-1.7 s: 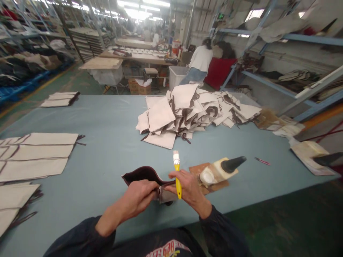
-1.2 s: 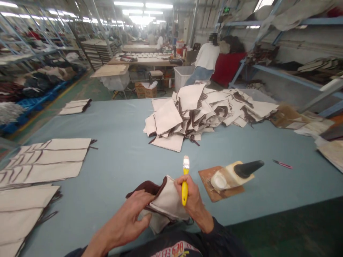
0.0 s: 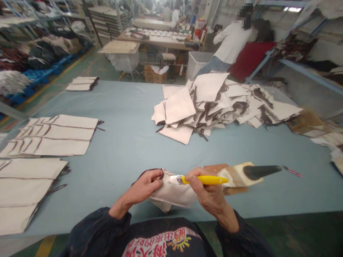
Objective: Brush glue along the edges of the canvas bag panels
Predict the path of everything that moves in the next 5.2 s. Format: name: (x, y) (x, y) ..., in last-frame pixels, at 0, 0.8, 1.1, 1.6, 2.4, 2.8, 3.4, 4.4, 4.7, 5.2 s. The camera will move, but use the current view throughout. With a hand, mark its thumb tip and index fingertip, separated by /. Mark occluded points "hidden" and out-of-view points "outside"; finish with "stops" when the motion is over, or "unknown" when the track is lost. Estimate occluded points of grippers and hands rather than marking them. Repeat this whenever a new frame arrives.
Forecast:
yellow-handled glue brush: (197, 180) (192, 177) (215, 179) (193, 216) (192, 202) (197, 191) (203, 180) (201, 181) (192, 169) (193, 157)
cream canvas bag with brown lining: (167, 191) (172, 193) (172, 191) (166, 180) (166, 177) (166, 175) (166, 174) (171, 191) (170, 190) (174, 184)
left hand: (165, 184)/(165, 186) (169, 187)/(170, 189) (164, 185)/(169, 190) (164, 195)/(170, 197) (163, 191)/(171, 195) (164, 189)/(170, 193) (165, 188)/(172, 189) (166, 182)/(170, 184) (165, 184)/(164, 186) (160, 185)/(162, 188)
right hand: (189, 176)/(186, 182) (184, 174)/(181, 180) (204, 173)/(198, 178) (184, 210)/(182, 217) (182, 200)/(180, 206) (187, 184)/(185, 194) (193, 177)/(189, 187) (191, 175)/(186, 181) (185, 167)/(179, 165) (191, 155)/(186, 157)

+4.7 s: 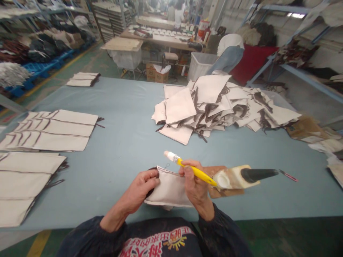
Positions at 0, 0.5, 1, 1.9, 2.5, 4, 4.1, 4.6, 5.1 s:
yellow-handled glue brush: (190, 168) (192, 157) (193, 175) (188, 188) (195, 183) (183, 169) (179, 169) (190, 165) (192, 181)
cream canvas bag with brown lining: (168, 189) (171, 183) (165, 187) (161, 183) (164, 184) (168, 193) (165, 195) (172, 193) (165, 192)
left hand: (163, 182)/(162, 184) (158, 183)/(160, 186) (160, 187)/(159, 193) (159, 187)/(161, 193) (164, 182)/(165, 183) (167, 184)/(166, 185) (167, 185)/(166, 185) (159, 189)/(162, 188) (157, 196)/(156, 202)
right hand: (183, 166)/(178, 165) (190, 155)/(184, 157) (190, 169)/(184, 173) (179, 187)/(172, 191) (188, 179)/(180, 185) (181, 169)/(175, 166) (178, 169)/(173, 167) (188, 163)/(183, 163) (187, 175)/(181, 177)

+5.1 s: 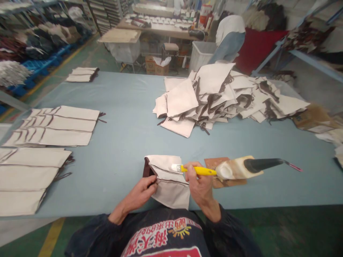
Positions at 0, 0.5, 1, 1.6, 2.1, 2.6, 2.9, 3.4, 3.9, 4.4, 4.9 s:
yellow-handled glue brush: (194, 170) (186, 196) (190, 203) (194, 190) (190, 167) (189, 170) (192, 171) (182, 160) (187, 154) (200, 181) (190, 198)
cream canvas bag with brown lining: (168, 181) (168, 174) (166, 174) (165, 174) (176, 186) (177, 188) (177, 187) (173, 186) (174, 179) (171, 173) (178, 170)
left hand: (160, 185)/(159, 191) (160, 186)/(160, 195) (159, 188)/(155, 198) (162, 181)/(157, 188) (173, 177)/(175, 179) (174, 177)/(171, 182) (172, 176)/(172, 179) (169, 174)/(173, 173) (163, 183)/(165, 183) (166, 182)/(170, 186) (169, 180)/(174, 186)
right hand: (189, 164)/(184, 167) (181, 188)/(174, 193) (183, 195)/(176, 200) (187, 183)/(181, 190) (186, 163)/(181, 168) (183, 165)/(179, 171) (185, 163)/(180, 169) (180, 160)/(176, 158) (185, 153)/(182, 154) (192, 172)/(188, 176) (184, 189)/(180, 195)

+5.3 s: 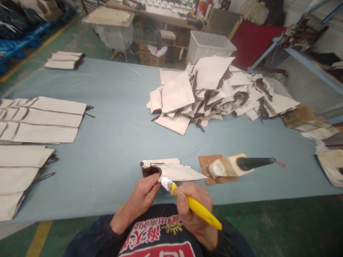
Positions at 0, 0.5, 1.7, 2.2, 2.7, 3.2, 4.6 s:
yellow-handled glue brush: (189, 202) (198, 182) (207, 191) (190, 195) (199, 199) (194, 179) (184, 187)
cream canvas bag with brown lining: (170, 171) (166, 171) (173, 197) (173, 204) (172, 207) (172, 207) (165, 208)
left hand: (161, 183)/(166, 186) (164, 178)/(166, 183) (167, 186)/(175, 180) (170, 190)/(174, 184) (164, 190)/(170, 183) (164, 192)/(168, 185) (153, 196)/(159, 187)
right hand: (181, 191)/(175, 197) (192, 176)/(186, 180) (194, 179)/(186, 182) (180, 186)/(176, 190) (190, 193)/(184, 197) (187, 176)/(180, 177) (176, 183)/(172, 186)

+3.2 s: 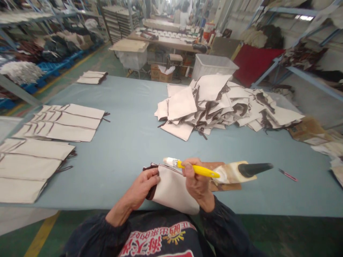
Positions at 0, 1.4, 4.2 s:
yellow-handled glue brush: (191, 168) (182, 174) hidden
cream canvas bag with brown lining: (171, 190) (166, 192) (107, 153)
left hand: (165, 177)/(169, 175) (156, 181)/(162, 176) (92, 137)/(94, 137)
right hand: (185, 164)/(180, 167) (176, 169)/(172, 173) unknown

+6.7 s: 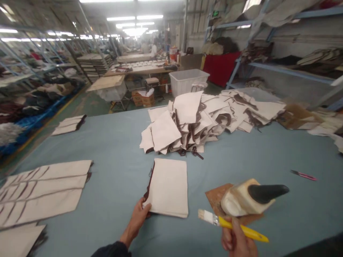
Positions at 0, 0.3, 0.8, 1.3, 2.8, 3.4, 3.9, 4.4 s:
yellow-handled glue brush: hidden (206, 218) (220, 237) (225, 223) (211, 227) (194, 239) (182, 229) (178, 225)
cream canvas bag with brown trim: (168, 188) (155, 234) (160, 236) (162, 237) (170, 208) (173, 220) (166, 232) outside
left hand: (151, 202)/(150, 199) (124, 250)/(124, 241) (151, 195)/(149, 194) (158, 201)/(157, 206) (156, 229)/(155, 239) (150, 210)/(153, 221) (146, 213)/(148, 221) outside

